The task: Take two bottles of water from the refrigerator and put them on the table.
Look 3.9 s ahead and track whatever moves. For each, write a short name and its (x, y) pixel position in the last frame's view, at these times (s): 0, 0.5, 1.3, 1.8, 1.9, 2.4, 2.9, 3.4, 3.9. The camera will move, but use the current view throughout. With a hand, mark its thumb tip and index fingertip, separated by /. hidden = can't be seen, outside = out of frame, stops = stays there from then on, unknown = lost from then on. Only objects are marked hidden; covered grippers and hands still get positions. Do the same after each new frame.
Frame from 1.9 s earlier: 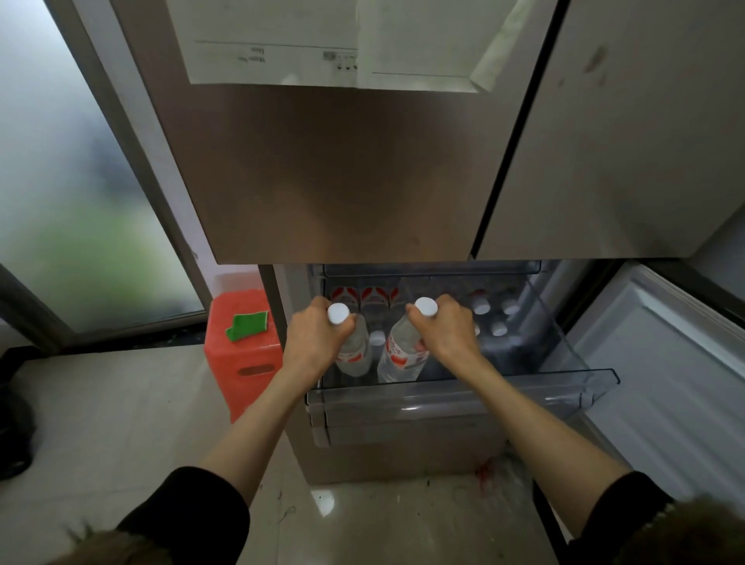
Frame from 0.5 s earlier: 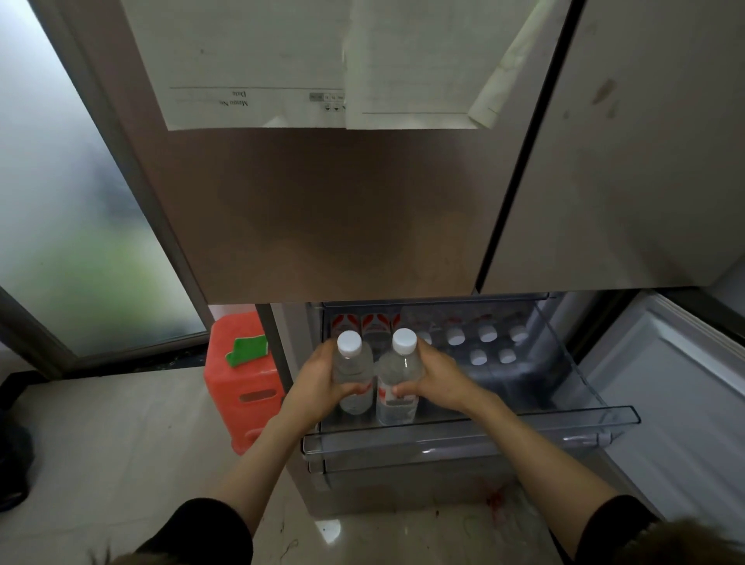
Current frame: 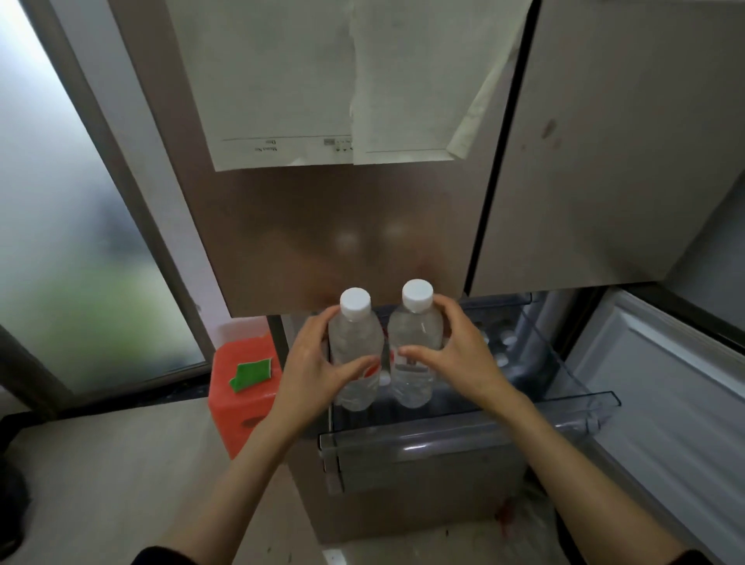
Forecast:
clear water bottle with red label: (356, 353) (248, 500) hidden hidden hidden hidden hidden hidden hidden
clear water bottle with red label: (414, 346) (341, 458) hidden hidden hidden hidden hidden hidden hidden
left hand: (378, 359)/(347, 304) (277, 473)/(206, 425) unknown
right hand: (395, 352)/(418, 298) (311, 469)/(323, 374) unknown

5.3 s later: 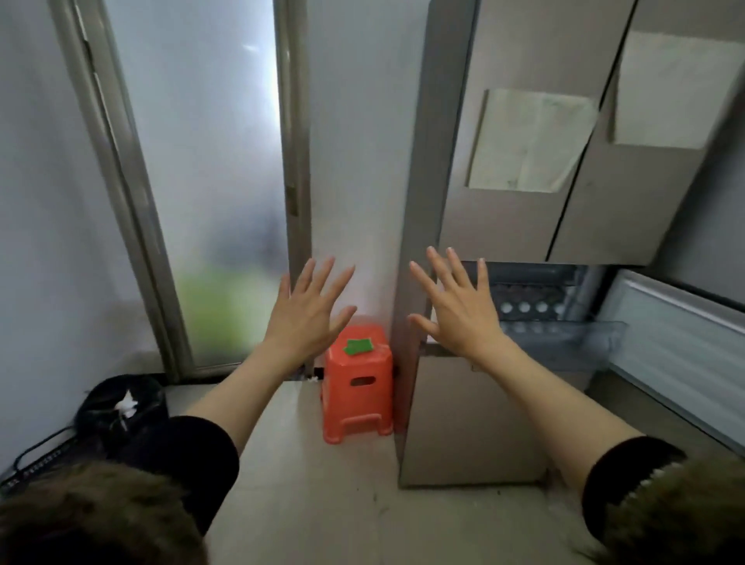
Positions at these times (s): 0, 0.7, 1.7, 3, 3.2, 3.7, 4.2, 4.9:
clear water bottle with red label: hidden hidden (525, 299) (534, 294) (539, 290) (530, 306) (525, 304) (517, 309)
left hand: (356, 305)/(350, 263) (512, 295)/(506, 273) (513, 307)/(509, 310) (505, 290)/(492, 290) (509, 286)/(496, 284) (505, 283)/(489, 281) (512, 289)/(496, 286) (506, 312)/(487, 297)
right hand: (407, 310)/(412, 255) (537, 303)/(545, 280) (532, 304)/(528, 311) (538, 297)/(540, 304) (549, 288)/(554, 293) (526, 289)/(534, 293) (518, 295)/(523, 292) (516, 312)/(512, 300)

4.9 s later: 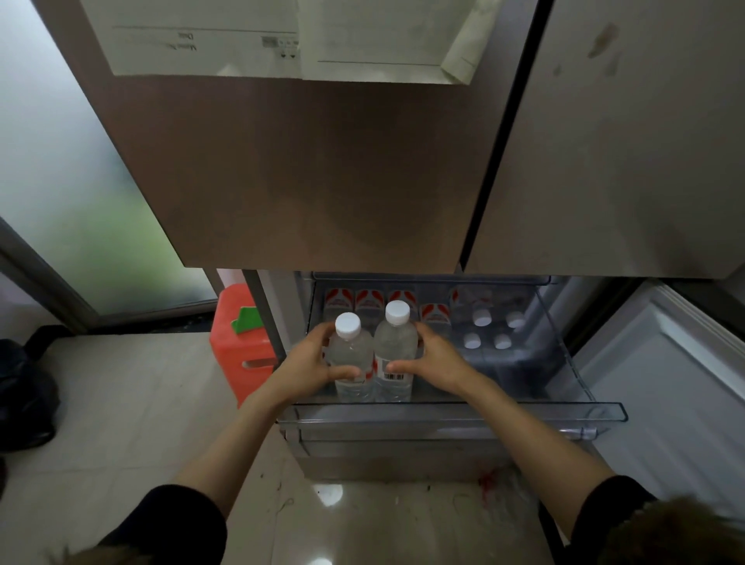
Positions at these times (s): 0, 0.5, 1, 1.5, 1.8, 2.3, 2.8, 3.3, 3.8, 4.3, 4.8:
clear water bottle with red label: (352, 361) (338, 350) (270, 487) hidden hidden hidden hidden hidden hidden hidden hidden
clear water bottle with red label: (395, 354) (391, 358) (380, 469) hidden hidden hidden hidden hidden hidden hidden hidden
left hand: (361, 371)/(344, 322) (360, 355)/(335, 299) (315, 379)/(256, 297) outside unknown
right hand: (384, 368)/(397, 325) (378, 368)/(395, 326) (350, 394)/(375, 318) outside unknown

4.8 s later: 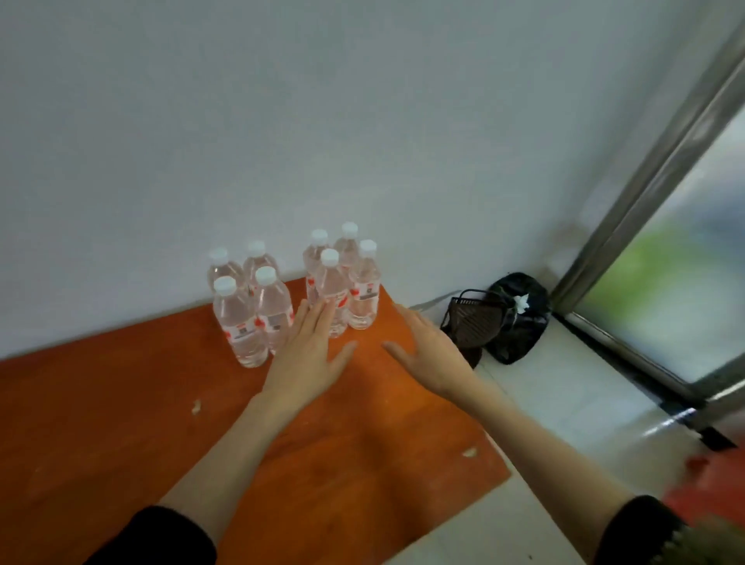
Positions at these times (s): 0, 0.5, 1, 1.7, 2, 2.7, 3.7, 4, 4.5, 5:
left hand: (357, 336)/(332, 288) outside unknown
right hand: (379, 338)/(390, 293) outside unknown

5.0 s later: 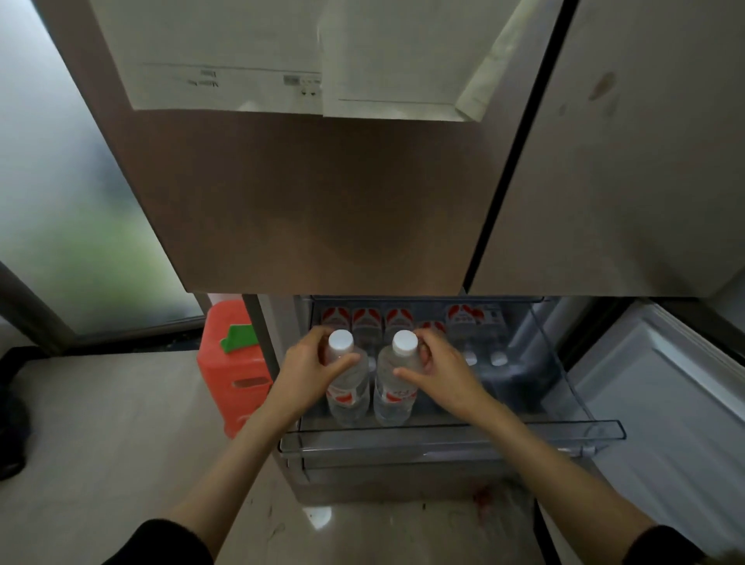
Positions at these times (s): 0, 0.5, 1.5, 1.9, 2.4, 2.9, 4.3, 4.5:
clear water bottle with red label: (346, 380) (348, 380) (247, 413) outside hidden hidden hidden hidden
clear water bottle with red label: (397, 380) (392, 378) (357, 423) hidden hidden hidden hidden hidden
left hand: (357, 354)/(341, 335) (354, 393)/(344, 343) (258, 352)/(222, 273) outside unknown
right hand: (392, 369)/(402, 341) (383, 393)/(394, 340) (339, 373)/(351, 278) outside unknown

